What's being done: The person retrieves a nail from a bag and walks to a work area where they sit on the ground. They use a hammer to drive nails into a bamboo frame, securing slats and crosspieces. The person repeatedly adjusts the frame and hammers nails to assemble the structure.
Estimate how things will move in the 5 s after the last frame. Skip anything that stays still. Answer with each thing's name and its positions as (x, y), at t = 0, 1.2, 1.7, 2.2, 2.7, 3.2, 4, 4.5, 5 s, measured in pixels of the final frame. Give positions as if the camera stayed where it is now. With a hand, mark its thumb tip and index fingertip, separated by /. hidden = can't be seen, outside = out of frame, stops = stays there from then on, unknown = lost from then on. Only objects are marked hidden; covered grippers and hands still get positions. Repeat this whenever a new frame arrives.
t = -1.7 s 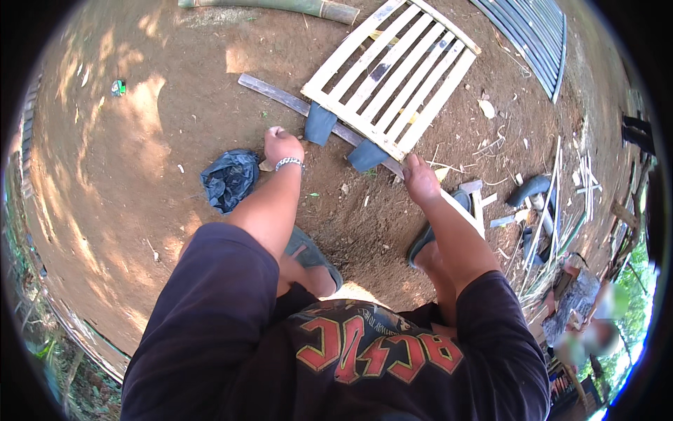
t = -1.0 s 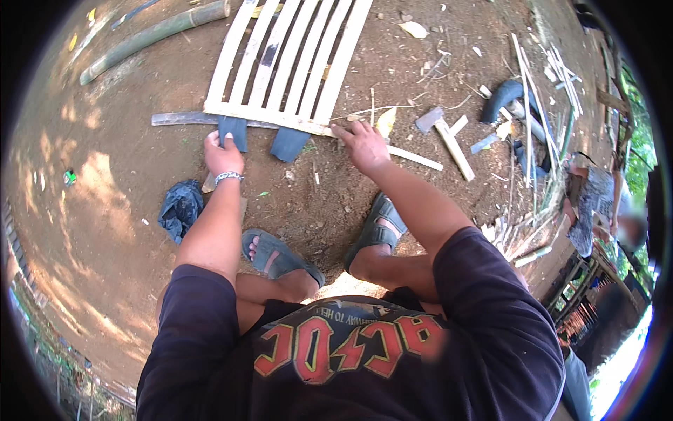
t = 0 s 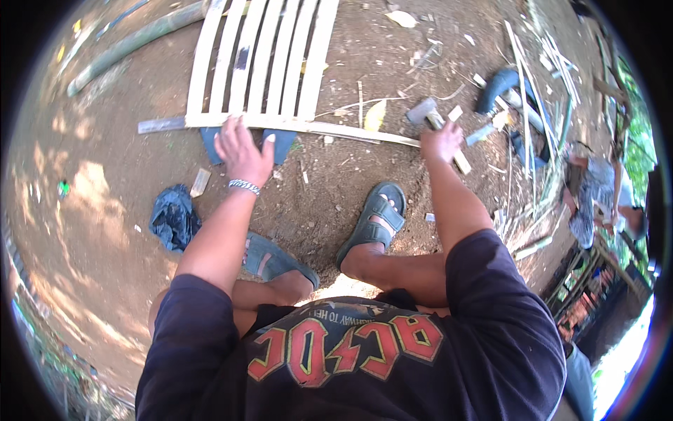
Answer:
wooden-handled hammer: (440, 128) (323, 124) (295, 123) (289, 114) (316, 121) (259, 120) (226, 115) (217, 100) (303, 62)
right hand: (430, 133)/(445, 120) (338, 148)/(334, 126) (328, 142)/(321, 123) (323, 137)/(318, 118) (343, 148)/(340, 127) (295, 139)/(280, 114) (268, 122)/(267, 103) (257, 118)/(255, 99) (336, 85)/(335, 66)

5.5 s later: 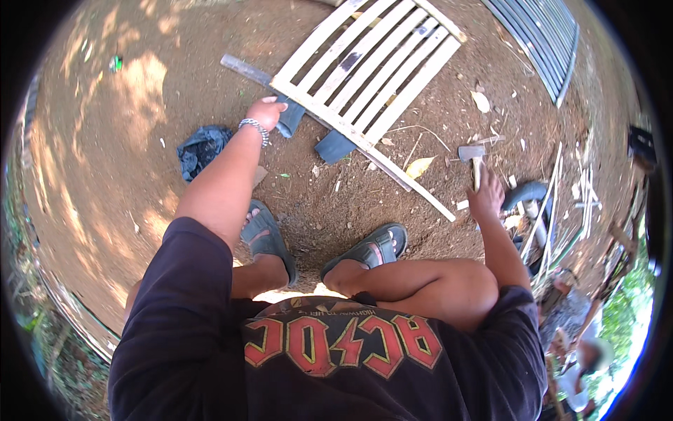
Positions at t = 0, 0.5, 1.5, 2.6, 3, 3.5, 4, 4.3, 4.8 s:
slatted bamboo frame with rubber flaps: (368, 69) (408, 55) (411, 87) (397, 54) (410, 43) (414, 33) (384, 36) (312, 4) (283, 35)
wooden-handled hammer: (476, 168) (486, 187) stops
long flat bamboo strip: (319, 119) (319, 119) (319, 119) (319, 119) (319, 119) (319, 119) (319, 119) (320, 110) (415, 163)
left hand: (289, 105)/(288, 102) (305, 91)/(318, 85) outside (257, 47)/(267, 34) (316, 28)/(322, 13) outside outside (157, 23)/(160, 15) (161, 86)/(164, 77)
right hand: (470, 190)/(485, 167) (411, 177)/(434, 148) (591, 153)/(595, 137) unknown

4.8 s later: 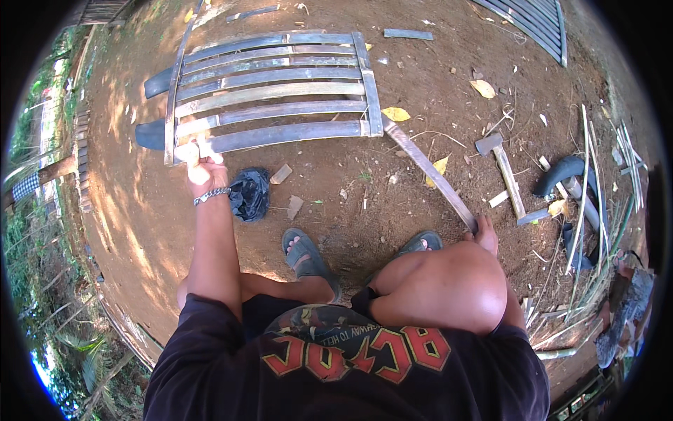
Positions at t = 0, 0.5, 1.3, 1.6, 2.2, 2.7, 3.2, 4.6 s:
slatted bamboo frame with rubber flaps: (273, 86) (336, 117) (349, 128) (345, 125) (398, 138) (372, 140) (328, 120) (330, 116)
long flat bamboo strip: (426, 166) (496, 112) (362, 128) (390, 105) (473, 80) (437, 85) (433, 74) (332, 124)
left hand: (189, 147)/(191, 140) (260, 154)/(262, 148) (287, 167)/(285, 166) (281, 161)/(281, 158) (326, 165)/(326, 158) (290, 160)/(298, 156) (251, 145)/(261, 142) (325, 118)/(307, 95)
right hand: (469, 235)/(474, 222) (486, 232)/(489, 228) (447, 218)/(453, 212) (451, 212)/(457, 210) (479, 203)/(484, 205) (472, 212)/(480, 214) (487, 211)/(493, 211) (400, 199)/(406, 184)

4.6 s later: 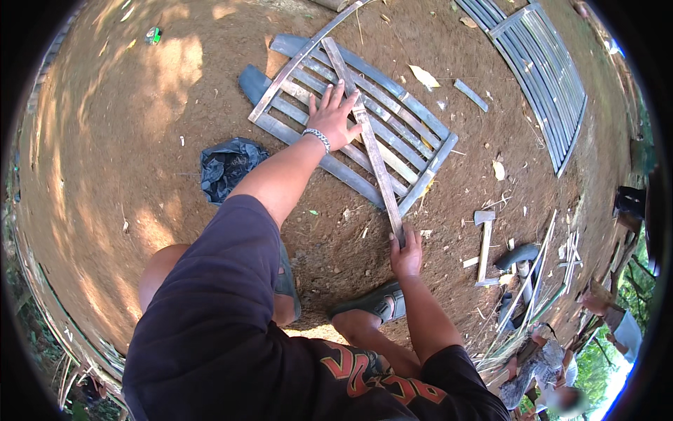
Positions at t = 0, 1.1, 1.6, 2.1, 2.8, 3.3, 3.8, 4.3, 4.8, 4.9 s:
long flat bamboo strip: (368, 137) (360, 151) stops
left hand: (359, 126)/(353, 91) (470, 199)/(479, 177) unknown
right hand: (393, 237)/(404, 224) (417, 250)/(433, 227) (466, 289)/(484, 277) (442, 276)/(458, 260) (438, 283)/(455, 267) (435, 285)/(452, 269) (433, 284)/(449, 270) (439, 277)/(453, 265) (469, 262)/(482, 255) (468, 261)/(481, 253)

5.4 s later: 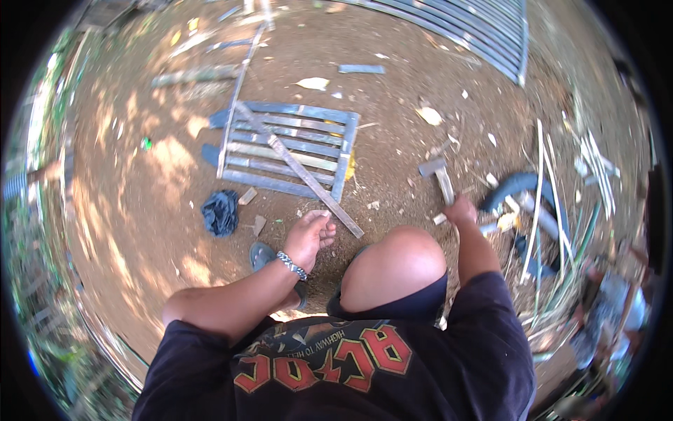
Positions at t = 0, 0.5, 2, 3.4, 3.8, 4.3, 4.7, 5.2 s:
wooden-handled hammer: (444, 183) (468, 174) outside (240, 57) (244, 62) (246, 65) stops
left hand: (326, 213)/(329, 216) (330, 191)/(337, 201) (297, 69)/(302, 84) (272, 127)/(262, 136) stops
right hand: (446, 209)/(458, 196) (492, 201)/(495, 189) outside (250, 42)/(246, 48) (253, 45)/(248, 52) stops

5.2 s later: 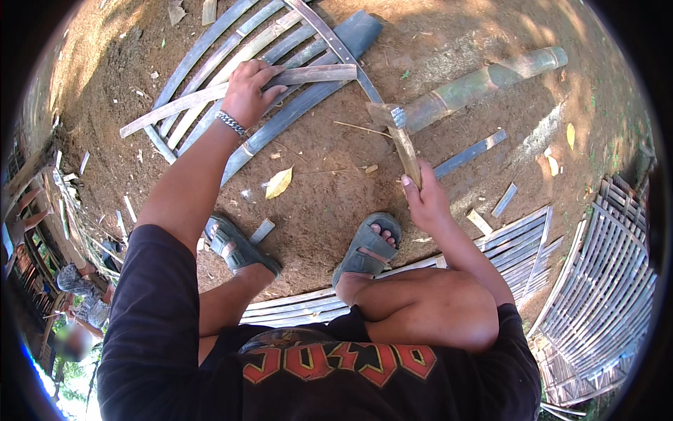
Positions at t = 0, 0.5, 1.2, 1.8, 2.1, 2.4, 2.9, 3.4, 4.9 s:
wooden-handled hammer: (401, 139) (401, 137) (400, 128) (386, 100) (382, 97) (382, 93) (378, 90) (380, 90) (384, 106)
left hand: (281, 88)/(281, 67) (280, 87)/(280, 66) (323, 68)/(297, 33) unknown
right hand: (406, 179)/(413, 158) (406, 177)/(413, 155) (406, 168)/(413, 146) (398, 146)/(403, 117) (397, 144)/(402, 113) (397, 144)/(403, 112) (396, 140)/(403, 107) (398, 140)/(403, 107) (397, 150)/(402, 118)

